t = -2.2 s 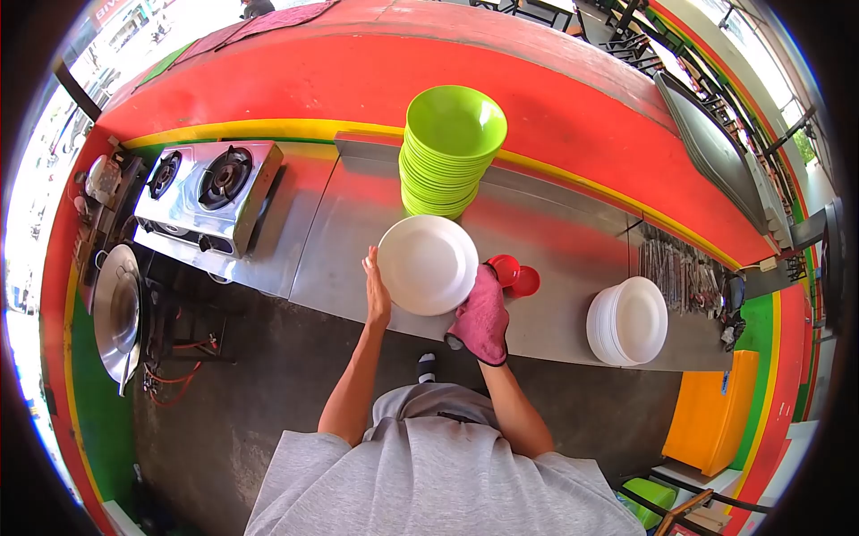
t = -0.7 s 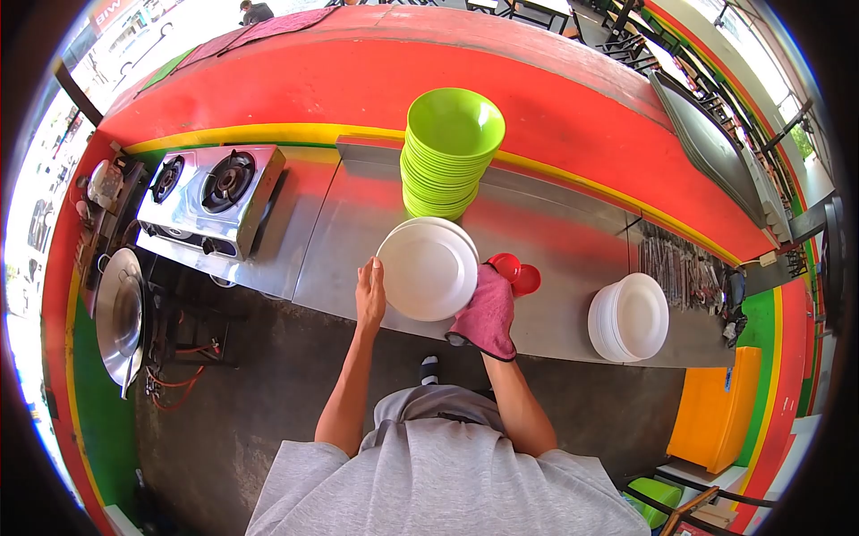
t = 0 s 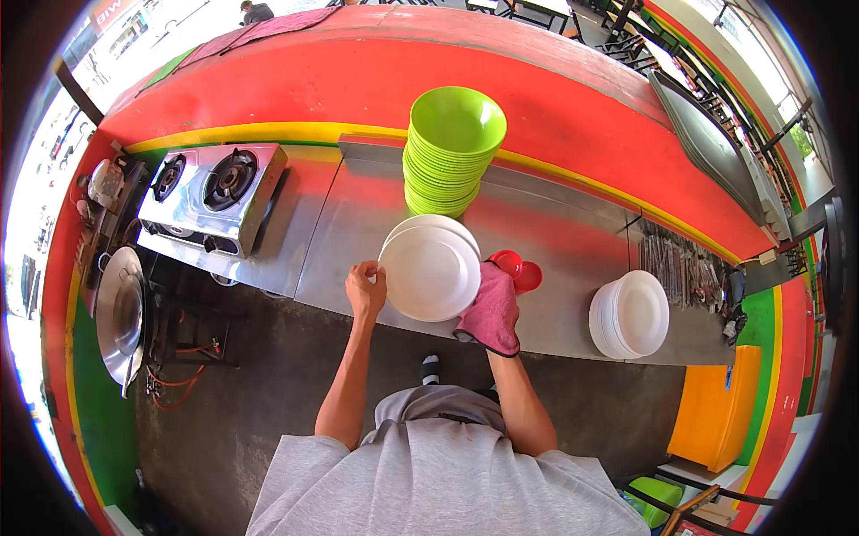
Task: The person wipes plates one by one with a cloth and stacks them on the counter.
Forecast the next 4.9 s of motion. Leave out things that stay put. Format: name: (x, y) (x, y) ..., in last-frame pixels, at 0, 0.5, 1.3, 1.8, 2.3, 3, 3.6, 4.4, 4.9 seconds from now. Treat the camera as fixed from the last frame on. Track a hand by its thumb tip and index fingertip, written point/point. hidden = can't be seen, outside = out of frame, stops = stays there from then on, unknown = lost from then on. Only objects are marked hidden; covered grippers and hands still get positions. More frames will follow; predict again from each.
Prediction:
white plate: (429, 275) (430, 273) (429, 271) (432, 270) (446, 276) (503, 296) (511, 314) (554, 318) (561, 307)
pink and black cloth: (491, 311) (490, 313) (489, 311) (492, 314) (508, 332) (496, 338) (517, 329) (582, 331) (586, 342)
left hand: (380, 269)/(375, 265) (380, 267)/(376, 262) (389, 267)/(380, 271) (385, 260)/(385, 263) (394, 263)/(401, 266) (464, 281)/(467, 299) (482, 291)/(477, 316) (532, 289)/(528, 306) (537, 291)/(540, 295)
right hand: (465, 290)/(469, 275) (467, 287)/(468, 276) (472, 287)/(480, 272) (461, 290)/(469, 272) (487, 315)/(499, 283) (489, 341)/(480, 329) (502, 335)/(509, 315) (573, 327)/(583, 314) (578, 336)/(583, 320)

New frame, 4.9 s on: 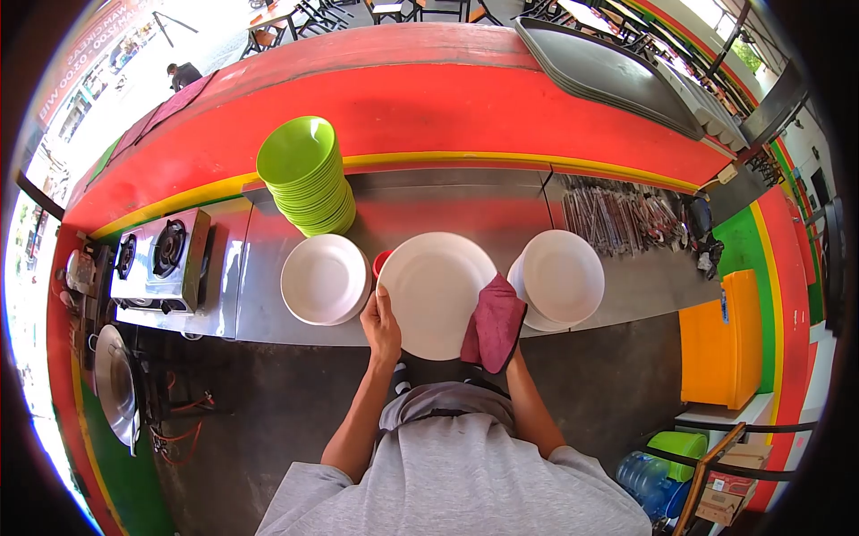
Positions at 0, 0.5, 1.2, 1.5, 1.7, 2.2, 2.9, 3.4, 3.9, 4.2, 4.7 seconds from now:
white plate: (439, 295) (447, 277) (443, 281) (452, 276) (451, 273) (447, 279) (428, 272) (434, 270) (431, 299) (436, 286) (445, 295)
pink and black cloth: (494, 323) (490, 329) (507, 321) (462, 319) (461, 308) (472, 287) (475, 299) (483, 311) (489, 297) (471, 283) (468, 278)
left hand: (380, 288)/(397, 289) (397, 296)/(412, 295) (396, 275)/(397, 263) (418, 278)/(418, 267) (417, 279)/(419, 271) (411, 280)/(417, 272) (378, 291)/(388, 284) (380, 285)/(389, 279) (377, 265)/(393, 270) (393, 268)/(404, 278) (403, 279)/(410, 289)
right hand: (482, 318)/(485, 301) (464, 321)/(469, 306) (473, 307)/(503, 285) (447, 336)/(447, 312) (441, 324)/(444, 300) (468, 289)/(478, 268) (464, 293)/(474, 272) (472, 300)/(480, 286) (476, 296)/(477, 286) (432, 328)/(427, 313) (438, 300)/(444, 299)

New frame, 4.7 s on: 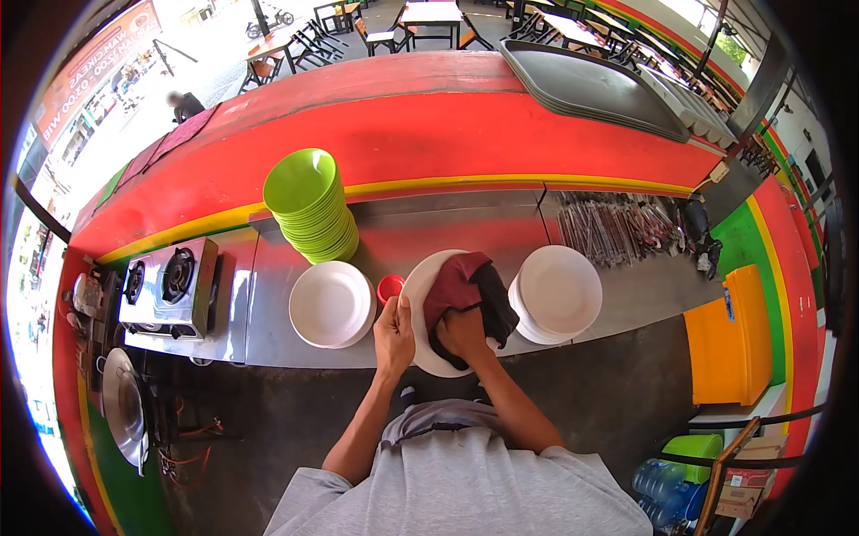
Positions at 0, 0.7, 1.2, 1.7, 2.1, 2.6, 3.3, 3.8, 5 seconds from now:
white plate: (446, 312) (432, 303) (439, 298) (441, 322) (435, 300) (437, 317) (438, 316) (427, 284) (432, 290)
pink and black cloth: (467, 296) (474, 304) (488, 310) (492, 310) (477, 318) (489, 314) (489, 305) (457, 322) (468, 320)
left hand: (404, 298)/(412, 308) (379, 307)/(391, 325) (375, 305)/(391, 306) (400, 293)/(406, 302) (382, 312)/(395, 307) (379, 295)/(388, 293) (392, 288)/(400, 305) (379, 319)/(388, 305) (380, 311)/(388, 300)
right hand: (439, 318)/(445, 318) (474, 300)/(472, 295) (480, 301)/(486, 288) (482, 311)/(486, 292) (471, 315)/(476, 300) (479, 317)/(485, 295) (482, 306)/(485, 289) (449, 317)/(453, 314) (465, 312)/(469, 303)

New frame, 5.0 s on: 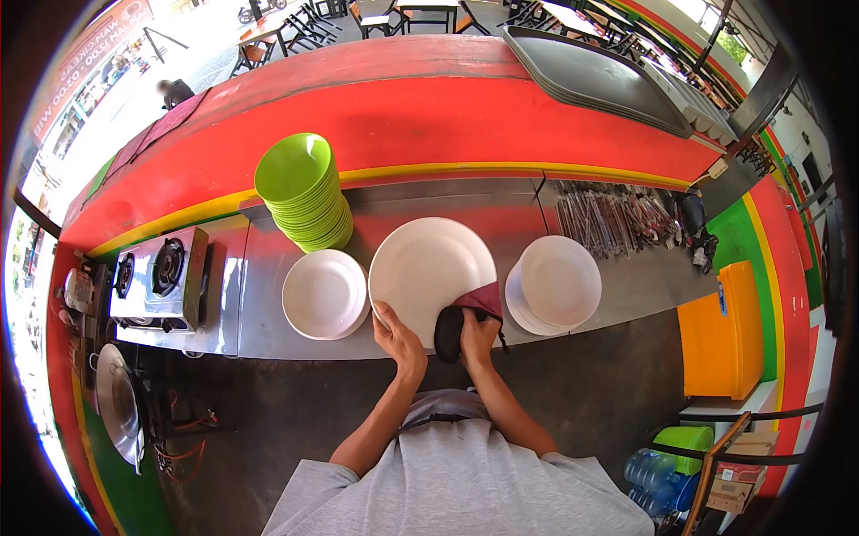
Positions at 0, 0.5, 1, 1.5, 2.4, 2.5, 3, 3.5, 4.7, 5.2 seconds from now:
white plate: (432, 281) (431, 307) (450, 320) (431, 310) (442, 323) (436, 318) (423, 285) (419, 285) (415, 298) (426, 303)
pink and black cloth: (468, 312) (499, 302) (511, 314) (487, 310) (458, 289) (464, 290) (454, 315) (442, 307) (436, 311) (446, 309)
left hand: (380, 304)/(386, 292) (374, 300)/(380, 291) (358, 327)/(405, 326) (364, 292)/(388, 302) (399, 294)/(417, 304) (390, 296)/(409, 302) (357, 288)/(380, 277) (352, 285)/(377, 281) (355, 283)/(381, 284) (375, 277)/(395, 277)
right hand: (466, 304)/(470, 295) (515, 293)/(500, 275) (513, 278)/(508, 284) (480, 295)/(482, 281) (445, 305)/(445, 282) (455, 302)/(459, 272) (428, 338)/(434, 310) (416, 340)/(415, 312) (408, 356)/(406, 329) (433, 336)/(430, 305)

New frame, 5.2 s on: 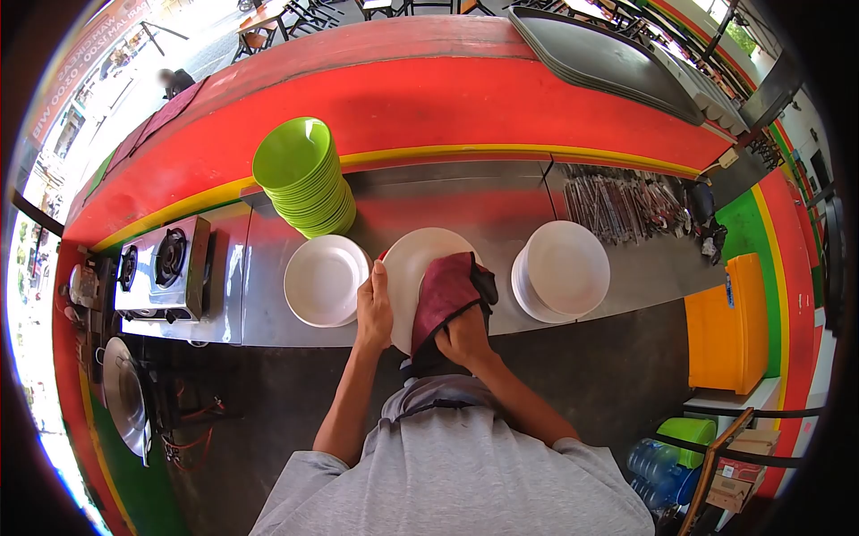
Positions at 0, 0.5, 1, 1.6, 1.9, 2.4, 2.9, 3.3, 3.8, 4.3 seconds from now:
white plate: (428, 291) (429, 293) (417, 273) (424, 278) (429, 284) (434, 312) (438, 316) (439, 328) (437, 323) (439, 317)
pink and black cloth: (450, 297) (472, 290) (462, 303) (436, 309) (435, 299) (460, 288) (472, 294) (451, 290) (469, 290) (482, 302)
left hand: (375, 264)/(396, 264) (371, 271)/(396, 273) (345, 276)/(370, 265) (373, 270)/(396, 263) (390, 274)/(411, 272) (411, 295)/(418, 310) (407, 293)/(422, 309) (421, 297)/(429, 313) (427, 307)/(409, 323) (406, 297)/(400, 319)
right hand: (436, 325)/(433, 293) (474, 287)/(478, 255) (445, 326)/(453, 294) (408, 348)/(409, 312) (411, 333)/(413, 298) (459, 288)/(459, 263) (470, 286)/(475, 256) (431, 322)/(429, 292) (468, 287)/(467, 260) (495, 280)/(480, 265)

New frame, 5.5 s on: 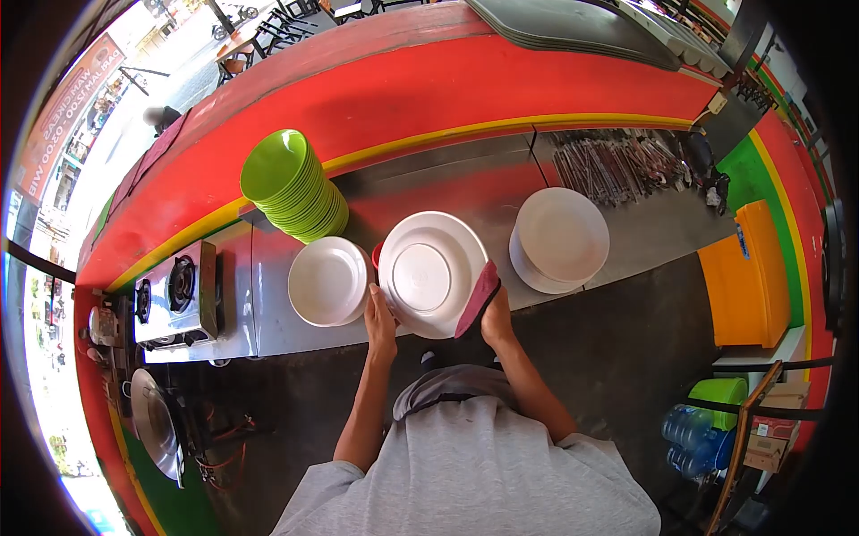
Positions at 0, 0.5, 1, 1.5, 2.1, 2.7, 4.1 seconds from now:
white plate: (431, 273) (419, 281) (439, 294) (440, 298) (446, 301) (505, 300) (569, 242)
pink and black cloth: (479, 296) (451, 308) (470, 307) (535, 299) (569, 304) (569, 309) (613, 255)
left hand: (373, 286)/(385, 285) (376, 284)/(433, 280) (402, 296)/(426, 279) (405, 307)/(428, 289) (415, 303)/(440, 287) (471, 293)/(482, 277) (518, 220)/(512, 214)
right hand: (489, 277)/(470, 272) (455, 326)/(443, 309) (469, 331)/(459, 313) (582, 305)/(557, 276) (600, 298)/(580, 276) (568, 299)/(563, 290) (616, 243)/(611, 243)

